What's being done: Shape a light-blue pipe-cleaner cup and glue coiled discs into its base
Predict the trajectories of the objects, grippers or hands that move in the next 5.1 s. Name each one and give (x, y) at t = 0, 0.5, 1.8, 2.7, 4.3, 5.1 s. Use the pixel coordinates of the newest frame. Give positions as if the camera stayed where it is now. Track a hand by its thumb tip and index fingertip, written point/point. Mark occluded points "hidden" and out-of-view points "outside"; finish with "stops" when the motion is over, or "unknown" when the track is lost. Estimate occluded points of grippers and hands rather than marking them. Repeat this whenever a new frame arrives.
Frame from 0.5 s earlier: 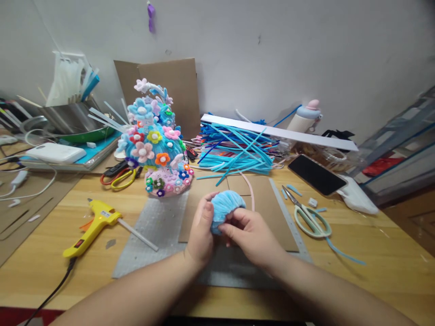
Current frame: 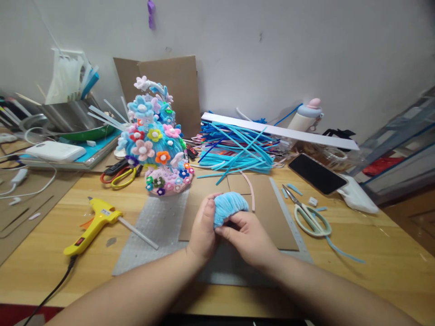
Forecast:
right hand: (215, 229)/(217, 232) (216, 221)/(217, 221) (214, 222)/(217, 227) (218, 220)/(220, 223) (220, 216)/(224, 219) (222, 214)/(223, 217)

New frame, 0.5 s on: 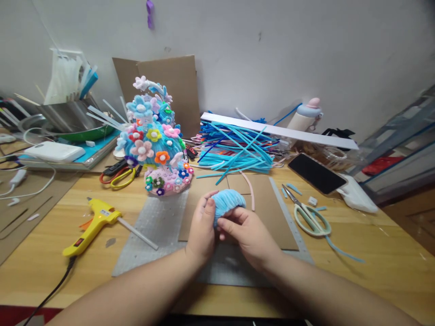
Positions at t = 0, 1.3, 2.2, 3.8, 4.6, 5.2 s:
right hand: (216, 221)/(217, 221) (214, 222)/(216, 227) (218, 220)/(220, 223) (220, 216)/(223, 219) (222, 214)/(223, 217) (223, 213)/(225, 217)

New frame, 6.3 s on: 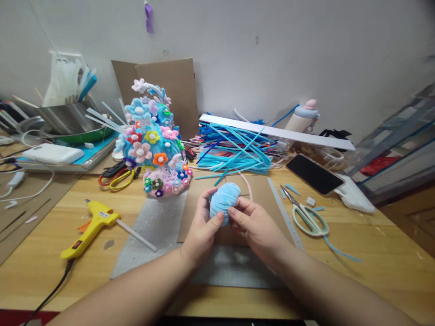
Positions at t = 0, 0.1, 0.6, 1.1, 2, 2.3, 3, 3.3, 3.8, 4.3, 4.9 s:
light-blue pipe-cleaner cup: (224, 202) (223, 203) (226, 204) (225, 203) (223, 201) (224, 209) (221, 212) (224, 215) (217, 212) (224, 214) (225, 216)
left hand: (221, 209)/(217, 190) (218, 207)/(218, 189) (217, 206)/(221, 193) (214, 202)/(222, 192) (221, 208)/(219, 192) (212, 200)/(218, 190) (203, 191)/(224, 202) (206, 189)/(211, 190) (221, 207)/(220, 189) (233, 235)/(218, 188) (233, 231)/(223, 194)
right hand: (224, 211)/(220, 210) (219, 219)/(220, 219) (219, 219)/(218, 220) (223, 212)/(219, 213) (228, 208)/(224, 209) (217, 223)/(224, 230) (233, 193)/(225, 187) (234, 190)/(226, 189) (233, 191)/(227, 192) (229, 205)/(223, 199) (228, 194)/(219, 195)

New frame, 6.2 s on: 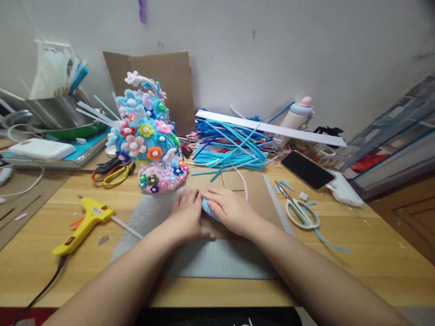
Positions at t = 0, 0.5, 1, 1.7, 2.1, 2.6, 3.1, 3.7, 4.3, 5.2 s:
light-blue pipe-cleaner cup: (211, 208) (211, 208) (220, 205) (221, 210) (218, 209) (219, 211) (219, 209) (212, 206) stops
small white thread spool: (304, 196) (304, 196) (304, 196) (304, 196) (304, 196) (304, 196) (304, 196) (304, 196) (298, 201) (286, 213)
left hand: (213, 238)/(205, 193) (216, 236)/(207, 190) (219, 227)/(214, 182) (225, 237)/(217, 187) (230, 226)/(219, 190) (225, 236)/(214, 185) (225, 234)/(219, 189) (213, 208)/(211, 196) (209, 207)/(209, 204) (228, 228)/(228, 207)
right hand: (210, 202)/(202, 193) (213, 206)/(203, 190) (240, 179)/(227, 176) (229, 194)/(222, 189) (224, 192)/(216, 187) (227, 214)/(221, 176) (227, 231)/(219, 182) (220, 199)/(214, 192) (265, 197)/(257, 184) (281, 212)/(283, 210)

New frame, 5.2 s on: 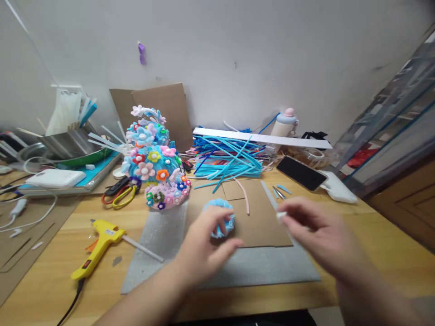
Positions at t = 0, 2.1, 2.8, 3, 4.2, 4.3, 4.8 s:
small white thread spool: (281, 216) (223, 243) hidden hidden (207, 229) hidden hidden
left hand: (232, 235)/(230, 215) (229, 247)/(223, 248) (213, 224)/(211, 217) (217, 223)/(216, 211) (220, 229)/(220, 230) (223, 231)/(220, 234) (223, 226)/(218, 229)
right hand: (276, 215)/(278, 213) outside (262, 200)/(257, 214) (233, 216)/(234, 234) (223, 228)/(226, 234) (224, 226)/(225, 231) (222, 230)/(225, 232)

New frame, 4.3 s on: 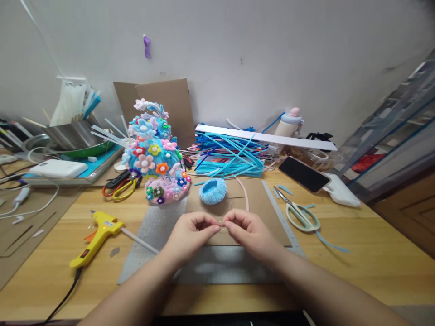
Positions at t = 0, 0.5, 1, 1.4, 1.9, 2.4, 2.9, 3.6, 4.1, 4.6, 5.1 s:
left hand: (222, 228)/(219, 230) (222, 223)/(216, 225) (224, 230)/(223, 227) (225, 231)/(225, 231) (223, 232)/(224, 235) (220, 227)/(218, 235) (220, 227)/(220, 228) (217, 225)/(217, 230) (219, 221)/(217, 220) (221, 222)/(219, 227) (220, 228)/(221, 231)
right hand: (223, 223)/(224, 227) (221, 226)/(224, 229) (224, 232)/(223, 231) (224, 237)/(222, 235) (224, 239)/(224, 241) (221, 234)/(228, 236) (225, 234)/(231, 235) (223, 229)/(227, 235) (222, 227)/(226, 232) (219, 228)/(224, 233) (224, 232)/(222, 236)

